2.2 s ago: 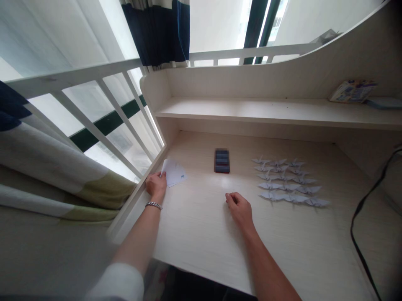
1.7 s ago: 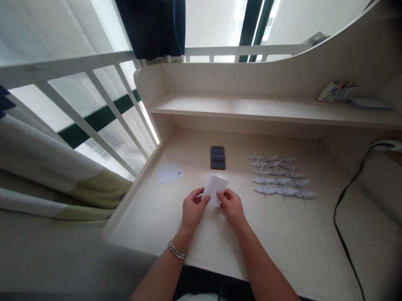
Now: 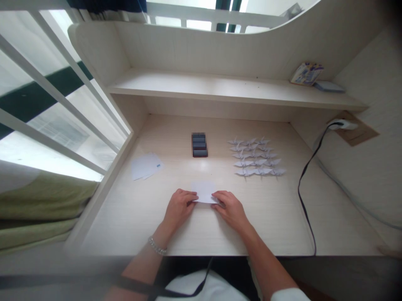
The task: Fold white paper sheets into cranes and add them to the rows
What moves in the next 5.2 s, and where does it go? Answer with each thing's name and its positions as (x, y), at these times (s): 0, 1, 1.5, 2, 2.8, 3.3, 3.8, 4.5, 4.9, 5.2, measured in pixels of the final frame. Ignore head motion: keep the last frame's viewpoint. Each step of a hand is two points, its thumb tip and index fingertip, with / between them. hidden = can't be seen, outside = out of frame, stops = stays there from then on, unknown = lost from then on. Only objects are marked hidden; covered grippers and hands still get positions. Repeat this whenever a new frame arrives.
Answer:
left hand: (195, 201)/(200, 199) (196, 186)/(190, 182) (196, 185)/(190, 183) (195, 185)/(190, 184) (196, 184)/(189, 185) (196, 184)/(189, 185) (195, 184)/(189, 186) (196, 184)/(191, 188) (196, 184)/(195, 185) (199, 184)/(196, 185)
right hand: (215, 205)/(212, 197) (214, 186)/(216, 185) (214, 185)/(217, 187) (214, 184)/(217, 186) (214, 184)/(217, 187) (214, 184)/(217, 187) (214, 184)/(217, 187) (214, 184)/(217, 187) (214, 184)/(215, 183) (215, 184)/(212, 184)

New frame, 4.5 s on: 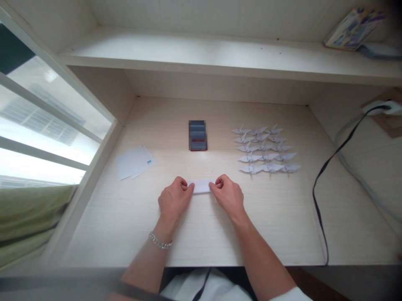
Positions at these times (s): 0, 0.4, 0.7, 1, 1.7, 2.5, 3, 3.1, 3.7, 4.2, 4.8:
left hand: (192, 185)/(186, 188) (192, 185)/(191, 186) (196, 186)/(192, 185) (196, 186)/(191, 185) (189, 194)/(186, 189) (202, 212)/(204, 197) (195, 217)/(188, 199) (200, 216)/(195, 199) (198, 216)/(197, 199) (195, 215)/(196, 199) (196, 215)/(200, 199)
right hand: (214, 184)/(217, 187) (213, 184)/(215, 182) (214, 185)/(212, 184) (204, 192)/(201, 186) (197, 204)/(201, 187) (208, 210)/(208, 192) (208, 211)/(208, 193) (208, 211)/(207, 194) (204, 211)/(200, 197) (198, 211)/(194, 197) (212, 213)/(216, 196)

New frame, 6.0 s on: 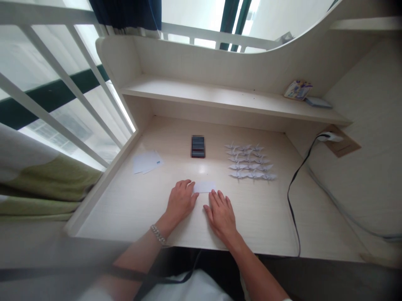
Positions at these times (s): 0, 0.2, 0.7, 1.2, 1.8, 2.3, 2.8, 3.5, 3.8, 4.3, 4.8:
white paper sheet: (203, 187) (207, 188) (212, 188) (214, 188) (206, 187) (205, 184) (206, 186) (205, 187) (206, 188) (204, 184) (202, 182)
left hand: (197, 194)/(196, 184) (204, 192)/(205, 184) (206, 192)/(205, 184) (212, 197)/(209, 192) (203, 179)/(203, 182) (203, 176)/(203, 178) (203, 177)/(201, 182) (202, 178)/(202, 182) (203, 179)/(202, 183) (201, 177)/(200, 180) (199, 175)/(198, 178)
right hand: (207, 207)/(209, 193) (211, 206)/(212, 193) (215, 207)/(215, 194) (222, 191)/(222, 187) (210, 176)/(208, 180) (210, 173)/(207, 177) (210, 175)/(207, 179) (208, 177)/(206, 180) (209, 175)/(208, 178) (207, 179)/(204, 183) (202, 185)/(201, 188)

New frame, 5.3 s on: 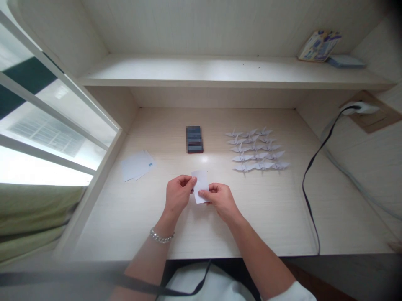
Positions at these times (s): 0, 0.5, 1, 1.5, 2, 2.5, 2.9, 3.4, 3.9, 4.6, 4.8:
white paper sheet: (200, 186) (200, 187) (202, 185) (204, 198) (200, 205) (198, 204) (203, 201) (209, 210) (203, 193) (202, 186) (203, 182)
left hand: (197, 180)/(196, 181) (197, 179)/(196, 180) (200, 187)/(199, 190) (201, 189)/(199, 192) (198, 193)/(197, 190) (191, 190)/(190, 189) (193, 192)/(194, 192) (196, 207)/(198, 210) (195, 189)/(195, 192) (193, 184)/(194, 184) (194, 179)/(195, 177)
right hand: (200, 192)/(203, 194) (200, 192)/(203, 194) (206, 184)/(203, 194) (208, 185)/(207, 187) (205, 198)/(203, 199) (212, 207)/(212, 208) (214, 194)/(213, 196) (216, 198)/(215, 200) (211, 182)/(212, 184) stops

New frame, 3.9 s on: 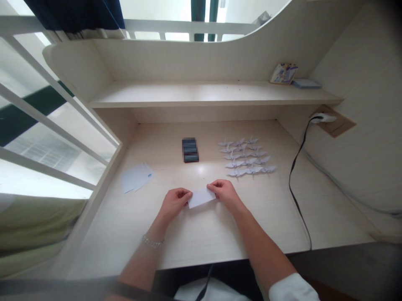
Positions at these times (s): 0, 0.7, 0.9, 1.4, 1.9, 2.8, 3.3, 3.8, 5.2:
white paper sheet: (202, 197) (200, 191) (201, 188) (198, 194) (195, 194) (193, 191) (191, 195) (193, 198) (193, 198)
left hand: (194, 194)/(194, 197) (192, 189)/(192, 189) (193, 184)/(193, 183) (194, 188)/(196, 188) (197, 189)/(198, 189) (195, 187)/(195, 184) (193, 188)/(194, 187) (195, 191)/(198, 191) (193, 190)/(198, 188)
right hand: (208, 186)/(209, 189) (210, 189)/(210, 189) (209, 188)/(211, 189) (207, 189)/(206, 191) (206, 193)/(206, 190) (202, 189)/(201, 185) (204, 190)/(201, 185) (204, 188)/(200, 186) (201, 194)/(199, 190)

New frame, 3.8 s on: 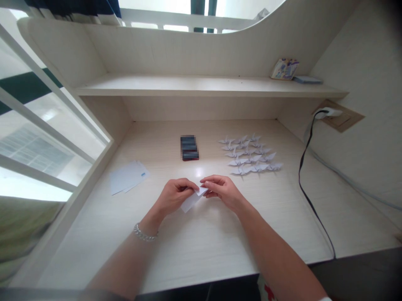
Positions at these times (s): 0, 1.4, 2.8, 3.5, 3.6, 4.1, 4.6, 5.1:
right hand: (206, 186)/(201, 184) (202, 193)/(200, 189) (200, 192)/(198, 189) (202, 189)/(202, 185) stops

